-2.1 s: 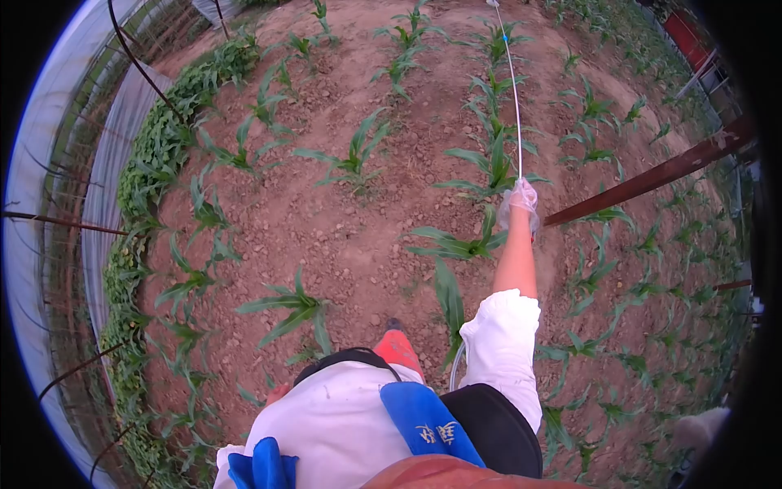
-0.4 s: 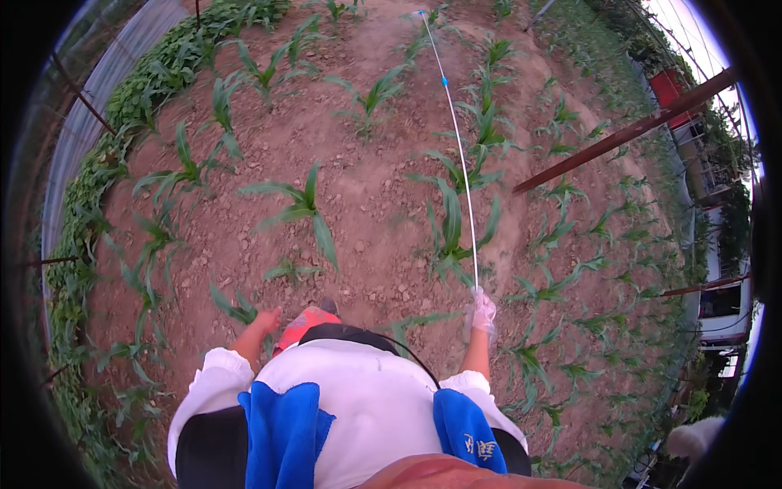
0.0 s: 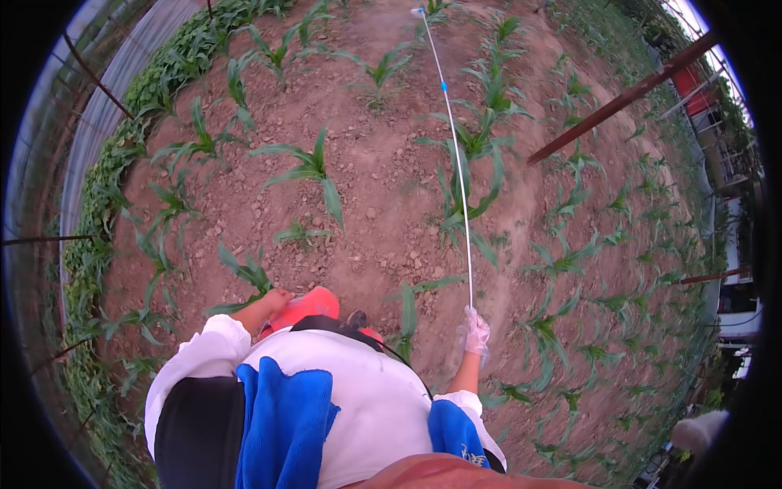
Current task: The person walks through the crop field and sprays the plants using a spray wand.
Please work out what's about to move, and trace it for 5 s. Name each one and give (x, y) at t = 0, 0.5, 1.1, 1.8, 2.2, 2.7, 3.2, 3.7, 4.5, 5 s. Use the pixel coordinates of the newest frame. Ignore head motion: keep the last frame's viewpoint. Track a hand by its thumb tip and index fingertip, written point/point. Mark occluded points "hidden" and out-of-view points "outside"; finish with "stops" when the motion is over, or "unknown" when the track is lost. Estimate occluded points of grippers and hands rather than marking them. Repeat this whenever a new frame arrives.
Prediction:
spray wand with blue fittings: (461, 177) (437, 225) (378, 296) (364, 402) (344, 440) (308, 478) outside outside outside outside
left hand: (292, 297)/(289, 301) (284, 314)/(286, 319) (231, 386)/(233, 386) (237, 438)/(236, 434) (239, 444)/(240, 443) (219, 464)/(218, 463) outside/(239, 488) outside outside outside
right hand: (471, 316)/(470, 313) (446, 379)/(447, 374) (401, 444)/(401, 445) outside outside outside outside outside outside outside

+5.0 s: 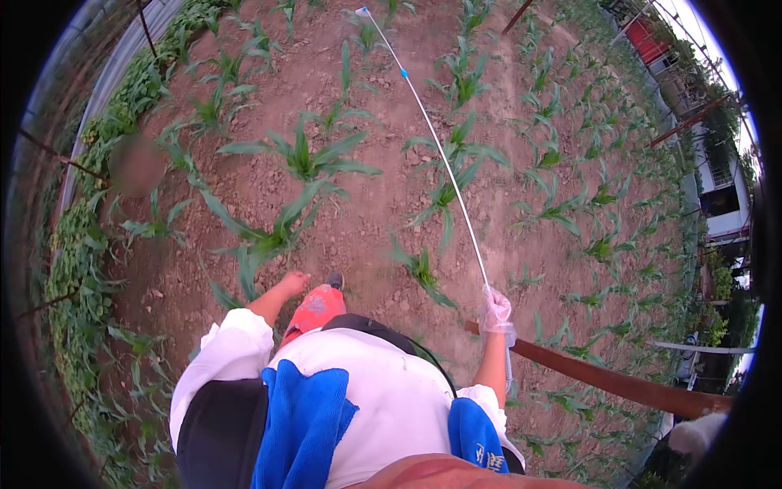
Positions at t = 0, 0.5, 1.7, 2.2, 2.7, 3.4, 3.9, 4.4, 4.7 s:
spray wand with blue fittings: (445, 159) (451, 243) (409, 427) (443, 463) (445, 433) (470, 333) (483, 243) (502, 164) (515, 141)
left hand: (307, 273)/(304, 281) (289, 354)/(284, 355) (283, 438)/(283, 437) (294, 450)/(289, 446) (292, 443)/(289, 440) (270, 392)/(269, 399) (279, 365)/(278, 364) (317, 280)/(315, 284) (330, 238)/(326, 243)
right hand: (488, 285)/(487, 285) (488, 377)/(489, 374) outside outside outside (451, 433)/(448, 434) (461, 367)/(462, 364) (484, 276)/(485, 273) (503, 247)/(505, 244)

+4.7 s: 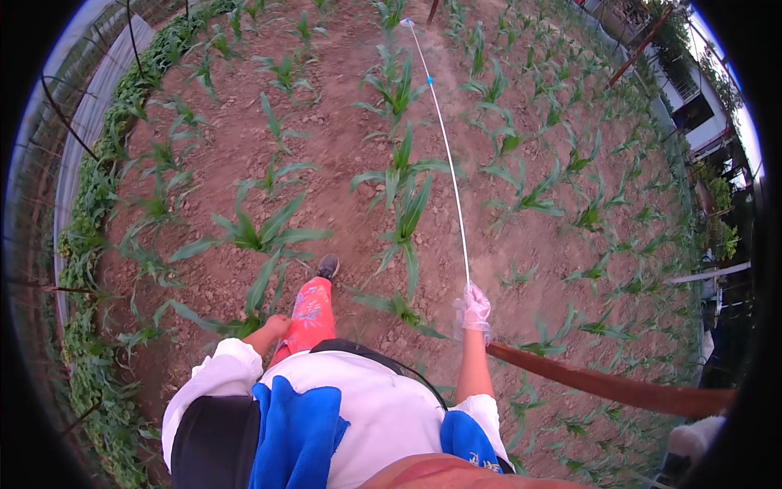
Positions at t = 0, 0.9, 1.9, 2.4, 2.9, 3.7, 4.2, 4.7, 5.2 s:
spray wand with blue fittings: (451, 163) (450, 46) (484, 67) (517, 131) (521, 207) (509, 344) (513, 455) outside outside
left hand: (292, 323)/(290, 327) (279, 246)/(279, 246) (308, 255)/(305, 266) (301, 313)/(298, 321) (299, 363)/(298, 371) (290, 434)/(290, 438) (325, 487)/(321, 482) outside outside
right hand: (467, 289)/(469, 284) (457, 115)/(458, 114) (480, 132)/(481, 132) (502, 216)/(502, 214) (493, 322)/(495, 319) (472, 446)/(473, 442) outside outside outside

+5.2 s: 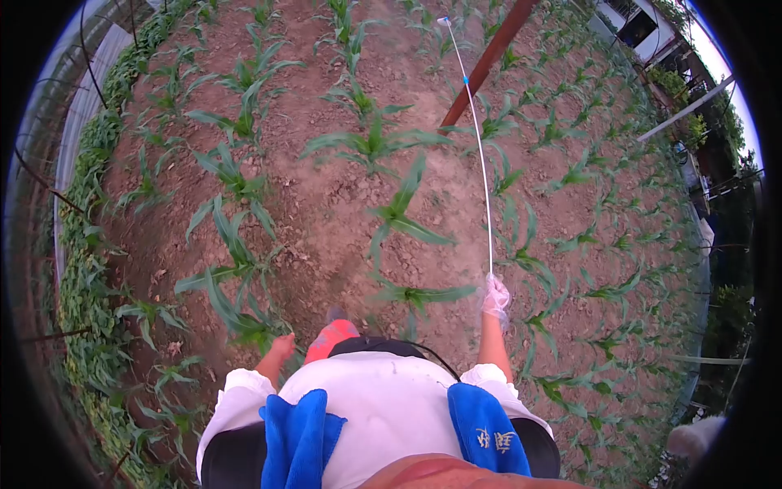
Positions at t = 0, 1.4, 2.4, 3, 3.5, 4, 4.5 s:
spray wand with blue fittings: (481, 156) (504, 348) (535, 443) (526, 471) outside outside outside
left hand: (294, 335)/(294, 342) (336, 425)/(336, 419) outside outside outside outside outside
right hand: (490, 278)/(491, 277) (509, 446)/(510, 444) outside outside outside outside outside

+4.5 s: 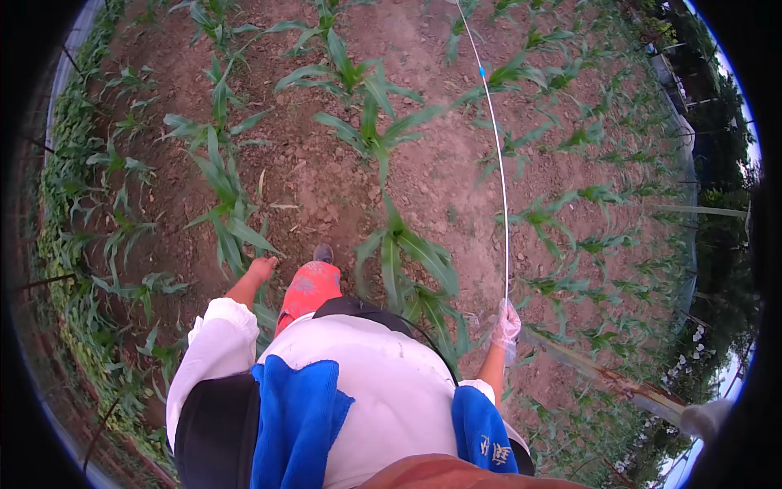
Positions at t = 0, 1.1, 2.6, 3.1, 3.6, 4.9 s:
spray wand with blue fittings: (501, 165) (465, 250) outside outside outside (279, 92)
left hand: (275, 266)/(274, 264) (323, 355)/(322, 362) (257, 335)/(260, 338) (227, 298)/(233, 302) (241, 308)/(247, 314) (276, 369)/(280, 374)
right hand: (505, 306)/(506, 304) (498, 366)/(498, 361) (404, 85)/(403, 87) (356, 6)/(360, 4) outside (395, 214)/(396, 201)

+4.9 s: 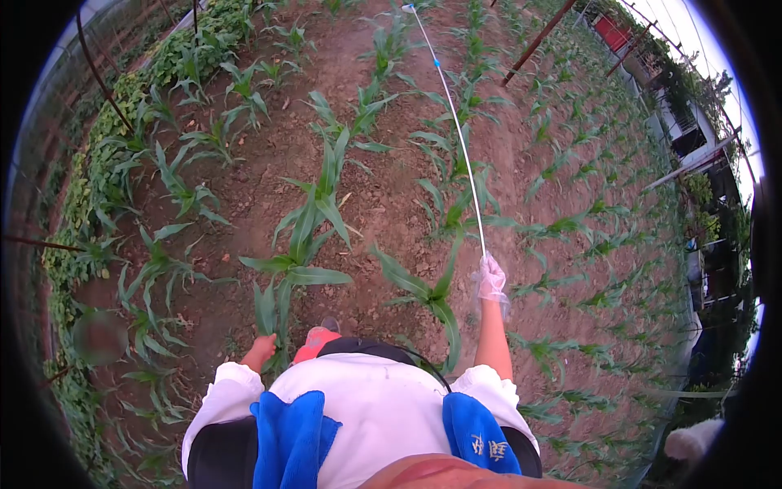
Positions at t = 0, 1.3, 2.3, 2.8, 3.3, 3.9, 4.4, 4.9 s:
spray wand with blue fittings: (462, 139) (422, 361) (405, 481) outside outside outside outside outside
left hand: (273, 341)/(272, 348) (277, 433)/(275, 431) outside outside outside outside outside outside
right hand: (483, 259)/(486, 253) (439, 464)/(442, 458) outside outside outside outside outside outside

